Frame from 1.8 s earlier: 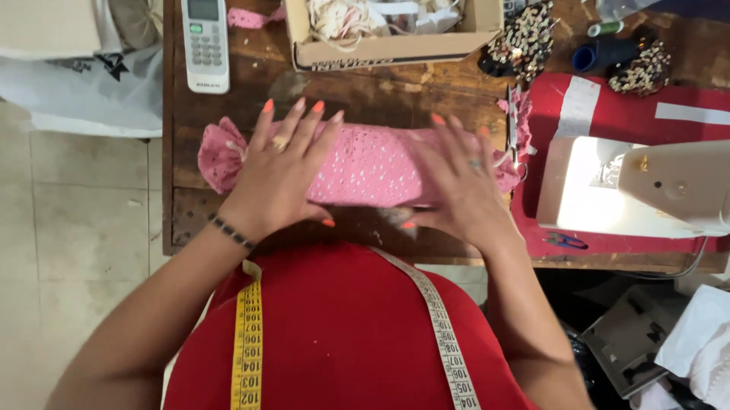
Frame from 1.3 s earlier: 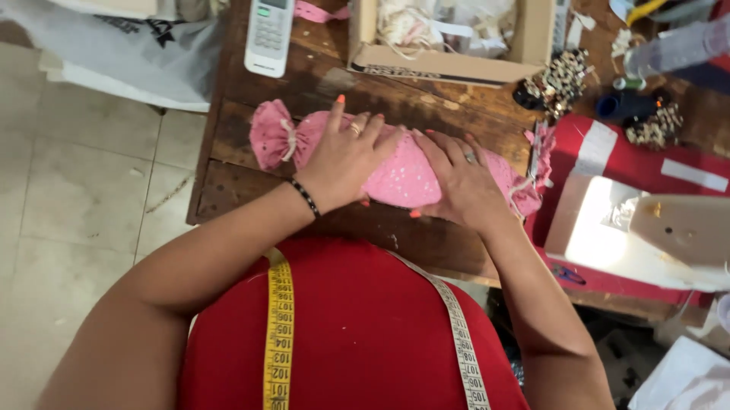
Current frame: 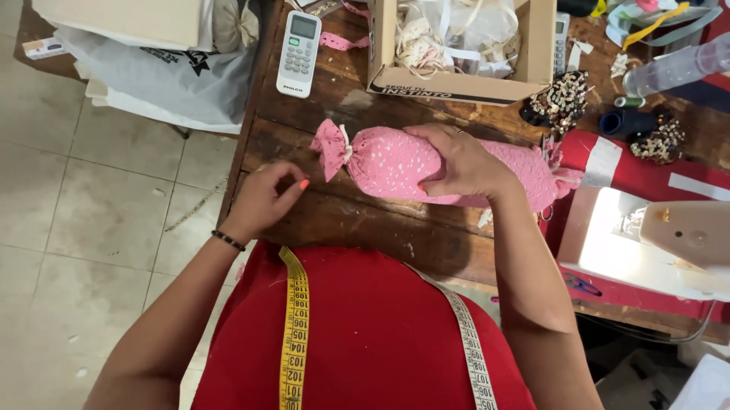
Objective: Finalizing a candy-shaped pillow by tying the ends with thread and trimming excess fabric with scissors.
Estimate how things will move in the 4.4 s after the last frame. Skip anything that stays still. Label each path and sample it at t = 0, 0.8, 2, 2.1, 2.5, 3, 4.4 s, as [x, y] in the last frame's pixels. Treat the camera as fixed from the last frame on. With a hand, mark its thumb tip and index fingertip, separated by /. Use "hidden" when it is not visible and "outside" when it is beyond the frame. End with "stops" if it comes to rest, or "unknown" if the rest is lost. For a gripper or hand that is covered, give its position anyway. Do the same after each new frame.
pink candy-shaped pillow: [447, 167] [454, 144] [445, 193] [435, 179] [375, 102] [340, 126] [351, 143]
small pink fabric snippet with thread: hidden hidden hidden hidden hidden [491, 157] [464, 165]
left hand: [304, 184]/[303, 176] [335, 143]/[324, 139] [316, 205]/[319, 170] [331, 216]/[328, 168] [400, 199]/[377, 121] [362, 179]/[344, 110] [381, 195]/[420, 165]
right hand: [422, 192]/[408, 132] [417, 177]/[412, 104] [434, 232]/[425, 158] [430, 225]/[439, 146] [366, 203]/[455, 103] [522, 175]/[521, 167] [440, 223]/[437, 220]

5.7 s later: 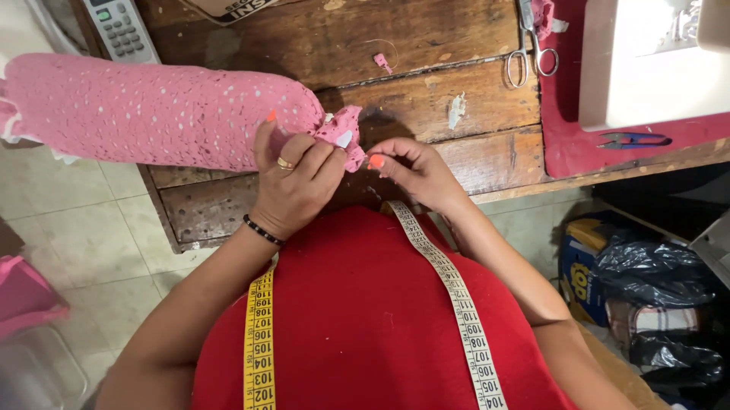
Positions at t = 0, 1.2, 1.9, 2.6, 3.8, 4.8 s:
pink candy-shaped pillow: [165, 116] [164, 117] [161, 114] [164, 107] [166, 105] [148, 122]
silver scissors: [527, 32] [527, 32] [529, 23] [484, 147] [383, 201] [390, 202]
long pink fabric scrap: [544, 17] [544, 17] [544, 17] [493, 58] [474, 73] [474, 73]
left hand: [342, 152]/[340, 150] [374, 169]/[344, 148] [341, 145]/[343, 158] [349, 154]/[350, 158] [347, 155]/[348, 161] [330, 167]/[327, 174]
right hand: [374, 157]/[368, 154] [365, 152]/[364, 159] [530, 67]/[544, 43] [467, 186]/[470, 180] [377, 226]/[388, 234] [385, 225]/[402, 241]

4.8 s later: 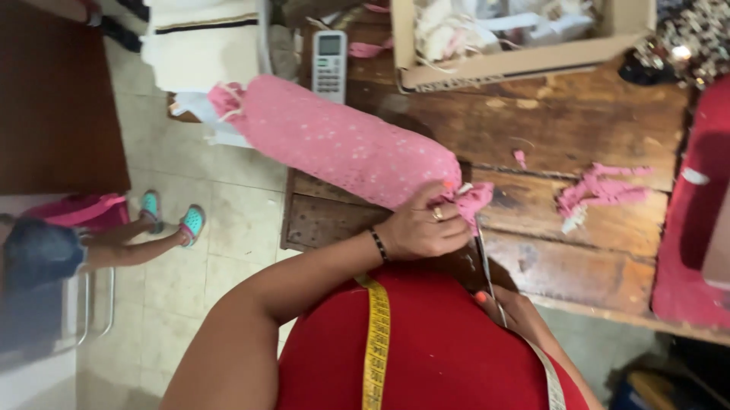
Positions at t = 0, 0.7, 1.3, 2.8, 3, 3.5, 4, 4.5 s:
pink candy-shaped pillow: [348, 146] [345, 144] [360, 139] [365, 141] [364, 141] [356, 142] [396, 184] [439, 186]
silver scissors: [487, 273] [494, 259] [483, 270] [505, 270] [534, 270] [637, 221] [639, 212] [639, 212]
left hand: [472, 227]/[463, 231] [466, 226]/[460, 233] [480, 227]/[483, 227] [485, 226]/[484, 227] [486, 224]/[484, 227] [362, 219]/[403, 140] [397, 206]/[438, 176] [455, 229]/[497, 185]
right hand: [477, 293]/[485, 314] [488, 285]/[486, 297] [471, 299]/[478, 314] [498, 298]/[519, 316] [521, 298]/[541, 318] [622, 271]/[658, 246] [559, 227]/[558, 228] [630, 222]/[617, 225]

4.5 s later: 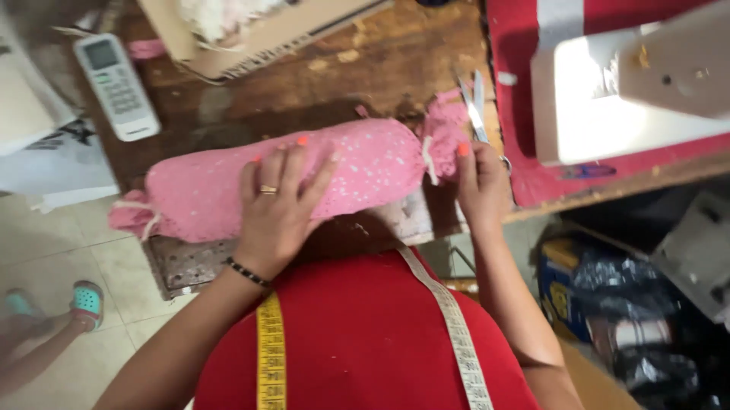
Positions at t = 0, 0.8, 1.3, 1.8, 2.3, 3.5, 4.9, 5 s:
pink candy-shaped pillow: [287, 179] [265, 176] [258, 174] [276, 182] [288, 189] [290, 170] [277, 161] [277, 161]
left hand: [324, 213]/[335, 159] [229, 196]/[229, 171] [203, 248]/[189, 148] [207, 219]/[206, 171] [233, 246]/[212, 188] [125, 157]/[113, 150] [66, 188]/[50, 176] [91, 181]/[57, 168]
right hand: [464, 147]/[459, 152] [337, 208]/[287, 146] [365, 219]/[348, 125] [379, 212]/[372, 172] [486, 206]/[488, 193] [467, 169]/[460, 169] [500, 210]/[487, 200] [492, 208]/[482, 195]

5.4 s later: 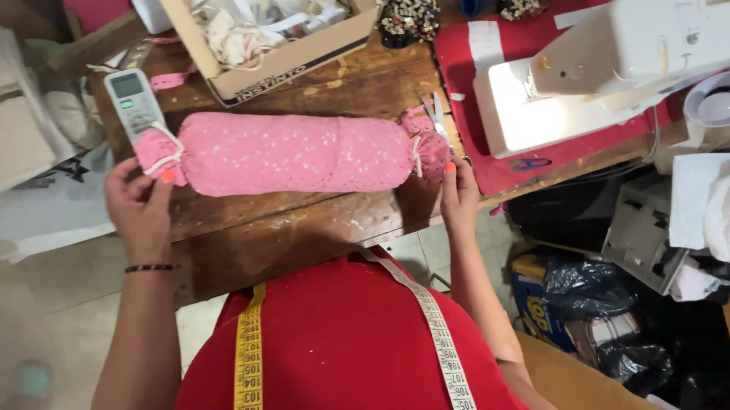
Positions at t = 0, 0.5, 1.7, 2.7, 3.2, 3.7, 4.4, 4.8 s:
pink candy-shaped pillow: [294, 153] [307, 149] [315, 180] [299, 178] [314, 157] [323, 147] [316, 133] [313, 141]
left hand: [171, 172]/[137, 161] [292, 210]/[262, 161] [261, 173]/[283, 144] [252, 172]/[267, 159] [279, 149]/[287, 125] [298, 199]/[260, 113] [298, 190]/[299, 131] [285, 199]/[270, 143]
right hand: [450, 167]/[445, 159] [374, 207]/[384, 141] [396, 136]/[372, 144] [433, 144]/[440, 141] [446, 135]/[452, 130] [611, 170]/[631, 101] [373, 166]/[335, 93] [363, 182]/[356, 115]

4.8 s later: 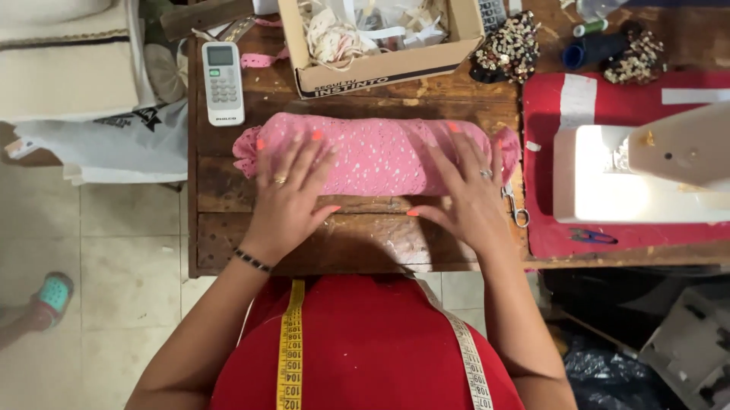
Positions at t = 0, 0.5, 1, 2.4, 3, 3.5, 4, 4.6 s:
left hand: [333, 206]/[337, 150] [220, 201]/[159, 137] [351, 254]/[354, 180] [257, 129]/[291, 82] [384, 207]/[372, 107] [302, 203]/[324, 143] [407, 132]/[415, 2] [387, 201]/[377, 160]
right hand: [416, 212]/[430, 145] [455, 249]/[504, 215] [357, 282]/[345, 146] [488, 162]/[428, 105] [366, 161]/[391, 107] [577, 231]/[520, 211] outside [580, 81]/[591, 76]

